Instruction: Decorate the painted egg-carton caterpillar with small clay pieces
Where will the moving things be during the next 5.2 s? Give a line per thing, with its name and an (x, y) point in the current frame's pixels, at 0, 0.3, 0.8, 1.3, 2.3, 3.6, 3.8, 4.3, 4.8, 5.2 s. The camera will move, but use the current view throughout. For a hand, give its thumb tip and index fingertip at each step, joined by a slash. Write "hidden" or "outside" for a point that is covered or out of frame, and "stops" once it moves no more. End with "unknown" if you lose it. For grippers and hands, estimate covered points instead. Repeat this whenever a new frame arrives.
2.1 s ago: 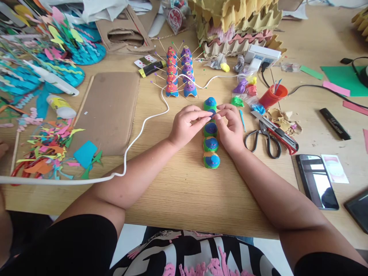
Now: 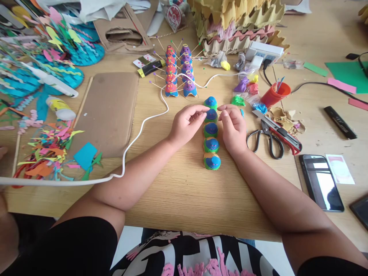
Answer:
blue and green egg-carton caterpillar: (211, 131) (211, 131) (209, 145) stops
tiny purple clay piece: (222, 111) (217, 112) (213, 116) (210, 115) (211, 115) (208, 116) (212, 115) (209, 117) stops
left hand: (207, 113)/(208, 110) (202, 116)/(208, 106) (201, 115)/(205, 104) (208, 115)/(208, 113) (204, 113)/(206, 110) (205, 117)/(203, 119) (204, 117)/(203, 119) (205, 116)/(204, 118) (198, 116)/(201, 110) (199, 119)/(202, 111)
right hand: (222, 111)/(218, 121) (217, 111)/(217, 115) (211, 113)/(215, 117) (210, 117)/(210, 118) (208, 114)/(211, 119) (207, 114)/(211, 117) (209, 112)/(213, 116) (209, 117)/(210, 120) stops

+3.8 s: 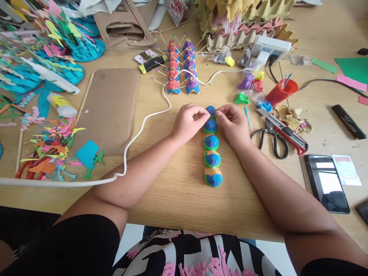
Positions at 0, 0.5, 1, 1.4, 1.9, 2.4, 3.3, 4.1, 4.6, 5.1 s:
left hand: (207, 115)/(206, 117) (208, 114)/(207, 115) (201, 113)/(204, 107) (202, 117)/(205, 109) (205, 115)/(205, 109) (206, 116)/(205, 109) (198, 97)/(203, 106) (200, 98)/(203, 103) stops
right hand: (213, 109)/(216, 114) (212, 115)/(213, 118) (210, 114)/(213, 117) (210, 114)/(213, 117) (208, 113)/(214, 117) (209, 110)/(216, 116) (246, 98)/(225, 107) unknown

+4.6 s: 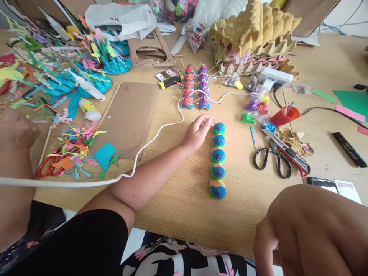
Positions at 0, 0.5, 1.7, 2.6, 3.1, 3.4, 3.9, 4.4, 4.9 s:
small plastic bag of yellow clay: (236, 84) (236, 84) (236, 84) (236, 84) (236, 84) (236, 84) (236, 84) (241, 84) (248, 84)
left hand: (213, 117)/(213, 121) (212, 117)/(213, 121) (218, 125)/(218, 124) (213, 102)/(203, 118) (209, 100)/(196, 117) (215, 108)/(199, 120) (212, 102)/(200, 119) (215, 104)/(202, 119) (214, 101)/(201, 118)

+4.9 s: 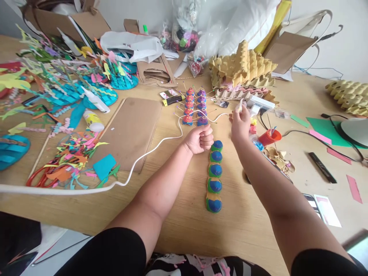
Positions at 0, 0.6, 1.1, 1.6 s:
small plastic bag of yellow clay: (239, 110) (234, 134) (226, 135) (229, 135)
left hand: (212, 122)/(199, 135) (223, 129)/(220, 132) (226, 135)/(222, 136) (227, 136)/(223, 135)
right hand: (234, 107)/(233, 107) (228, 137)/(233, 126) (227, 141)/(228, 125) (228, 143)/(235, 125)

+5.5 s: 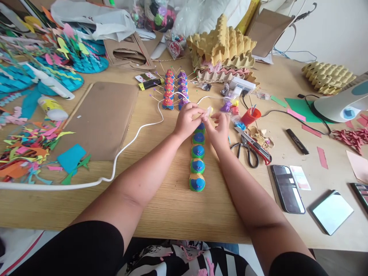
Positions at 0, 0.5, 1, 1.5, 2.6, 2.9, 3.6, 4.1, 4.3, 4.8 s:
right hand: (204, 116)/(211, 117) (210, 117)/(208, 121) (208, 117)/(209, 122) stops

